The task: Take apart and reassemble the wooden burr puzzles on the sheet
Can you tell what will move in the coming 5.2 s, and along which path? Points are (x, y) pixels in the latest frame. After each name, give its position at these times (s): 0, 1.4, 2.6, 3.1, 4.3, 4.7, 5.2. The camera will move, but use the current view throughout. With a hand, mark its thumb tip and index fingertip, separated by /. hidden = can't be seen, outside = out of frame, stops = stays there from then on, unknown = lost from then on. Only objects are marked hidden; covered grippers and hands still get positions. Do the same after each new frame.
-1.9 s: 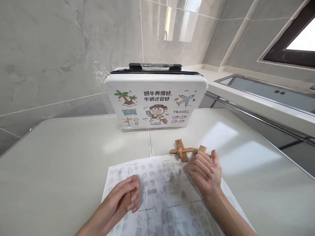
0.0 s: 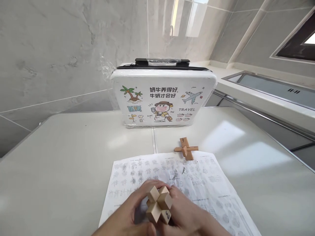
light wooden bar with small notch: (158, 203) (152, 189) (153, 193) stops
light wooden bar with wide notch: (162, 201) (142, 186) (143, 172) (150, 183) (168, 187) (161, 195) (162, 194)
light wooden bar with narrow neck: (160, 210) (147, 187) (140, 175) (144, 184) (138, 182) (142, 190) (146, 191)
left hand: outside/(166, 187) (156, 202)/(153, 175) (140, 174)/(145, 186) (147, 182)/(148, 196) (144, 185)/(143, 167) (142, 196)/(149, 172) (144, 207)/(153, 176)
right hand: (159, 228)/(164, 220) (151, 214)/(149, 168) (148, 209)/(149, 179) (154, 194)/(155, 181) (169, 173)/(174, 184) (163, 179)/(160, 180) (161, 179)/(154, 175)

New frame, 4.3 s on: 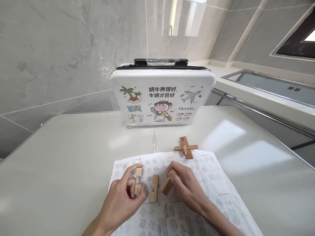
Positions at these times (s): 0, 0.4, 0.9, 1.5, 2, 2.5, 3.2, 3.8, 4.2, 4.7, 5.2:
light wooden bar with small notch: (155, 188) (155, 188) (155, 188) (146, 193) (125, 170) (120, 166) stops
light wooden bar with wide notch: (168, 185) (161, 193) (162, 193) (153, 193) (132, 167) (126, 163) stops
light wooden bar with narrow neck: (138, 181) (143, 189) (147, 190) (141, 194) (120, 173) (115, 169) stops
left hand: (145, 183)/(143, 166) (142, 194)/(149, 171) (144, 205)/(153, 175) (152, 201)/(152, 174) (135, 174)/(128, 157) (126, 167)/(121, 154) (141, 188)/(149, 185) stops
right hand: (169, 172)/(173, 182) (163, 177)/(160, 178) (160, 177)/(154, 173) (162, 187)/(147, 179) (163, 181)/(153, 172) (162, 181)/(152, 174) (161, 181)/(151, 179) stops

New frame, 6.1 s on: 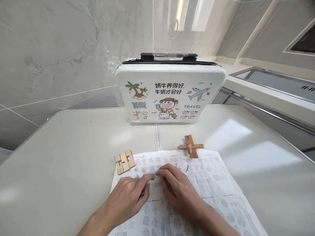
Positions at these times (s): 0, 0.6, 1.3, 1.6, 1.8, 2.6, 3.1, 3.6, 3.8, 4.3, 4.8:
brown wooden slat with C-shaped notch: (191, 146) (191, 146) (191, 146) (191, 146) (187, 146) (153, 200) (151, 200) (150, 198) (150, 201) (156, 189) (157, 188)
brown wooden slat with oval slot: (190, 145) (190, 145) (190, 145) (190, 143) (186, 145) (152, 197) (152, 200) (152, 202) (153, 202) (143, 191) (144, 191)
brown notched wooden slat marked 1: (190, 148) (190, 148) (190, 148) (190, 149) (186, 150) (146, 196) (144, 197) (144, 196) (143, 198) (151, 196) (151, 196)
left hand: (145, 185)/(153, 181) (145, 185)/(153, 181) (144, 185)/(153, 180) (144, 185)/(153, 181) (145, 184)/(152, 181) outside/(160, 175) outside/(157, 175) (158, 234)/(156, 175) outside/(156, 175) (162, 222)/(155, 170) (160, 217)/(154, 169)

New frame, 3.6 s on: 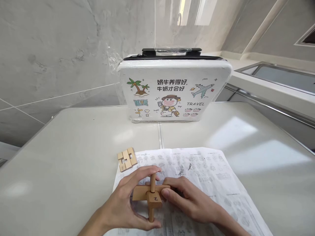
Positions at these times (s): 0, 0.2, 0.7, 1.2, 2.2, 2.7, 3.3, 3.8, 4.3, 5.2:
brown wooden slat with C-shaped notch: (152, 195) (152, 198) (158, 186) (158, 186) (160, 185) (165, 159) (164, 164) (165, 165) (162, 163) (162, 163)
brown wooden slat with oval slot: (154, 199) (155, 199) (145, 188) (146, 188) (150, 185) (145, 176) (149, 177) (150, 177) (158, 179) (161, 174)
brown notched wooden slat marked 1: (146, 193) (145, 195) (153, 193) (153, 193) (154, 197) (137, 180) (141, 178) (142, 178) (151, 188) (170, 187)
left hand: (160, 230)/(158, 172) outside/(157, 173) (164, 218)/(157, 167) (162, 214)/(156, 166) (164, 231)/(149, 163) (132, 177)/(154, 166) (129, 166)/(157, 166) (130, 167)/(158, 167) (146, 194)/(162, 167) (158, 181)/(164, 168)
right hand: (162, 190)/(170, 203) (160, 194)/(169, 210) (164, 189)/(157, 187) (165, 187)/(159, 190) (165, 182)/(161, 185) (171, 163)/(173, 167) (169, 168)/(174, 177) (171, 166)/(174, 169) (161, 190)/(154, 177) (162, 183)/(164, 181)

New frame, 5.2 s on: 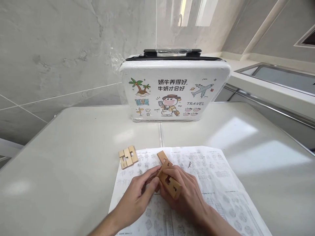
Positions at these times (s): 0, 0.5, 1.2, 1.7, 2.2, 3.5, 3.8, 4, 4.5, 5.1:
brown wooden slat with oval slot: (161, 170) (160, 169) (161, 169) (163, 169) (163, 170) (161, 169) (149, 160) (149, 165) (147, 173) (147, 172)
brown notched wooden slat marked 1: (170, 183) (171, 187) (168, 194) (171, 196) (169, 198) (169, 200) (176, 200) (176, 185) (175, 164) (175, 163)
left hand: (158, 177)/(164, 165) (158, 179)/(164, 169) (157, 181)/(161, 169) (154, 181)/(160, 169) (153, 182)/(160, 169) (153, 179)/(159, 169) (148, 167)/(147, 157) (150, 168)/(148, 162) (149, 171)/(149, 165) (148, 170)/(146, 161)
right hand: (162, 180)/(163, 177) (162, 183)/(161, 174) (167, 183)/(160, 175) (164, 183)/(160, 177) (164, 184)/(158, 178) (167, 185)/(160, 185) (167, 183)/(163, 191) (179, 164)/(187, 182) (175, 163)/(176, 173) (172, 163)/(173, 164)

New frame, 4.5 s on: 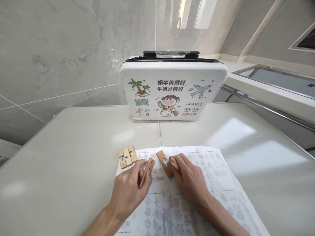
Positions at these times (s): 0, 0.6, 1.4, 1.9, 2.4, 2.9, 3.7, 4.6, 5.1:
brown wooden slat with C-shaped notch: (164, 163) (164, 163) (164, 163) (164, 163) (160, 166) (150, 166) (146, 160) (143, 157) (143, 157)
brown wooden slat with oval slot: (146, 172) (147, 171) (154, 167) (154, 166) (151, 167) (142, 167) (139, 162) (135, 161) (135, 161)
brown notched wooden slat marked 1: (174, 164) (174, 163) (173, 159) (171, 160) (167, 164) (158, 166) (153, 159) (151, 156) (151, 156)
left hand: (148, 171)/(148, 164) (147, 170)/(146, 161) (158, 180)/(156, 166) (154, 176)/(143, 152) (147, 168)/(139, 147) (153, 182)/(146, 151) (148, 170)/(149, 154) (158, 189)/(164, 187) (158, 188)/(165, 182)
right hand: (174, 163)/(175, 172) (171, 162)/(172, 164) (174, 160)/(173, 153) (175, 162)/(172, 153) (172, 164)/(169, 157) (167, 176)/(159, 163) (167, 174)/(157, 167) (167, 178)/(161, 184) (168, 178)/(162, 185)

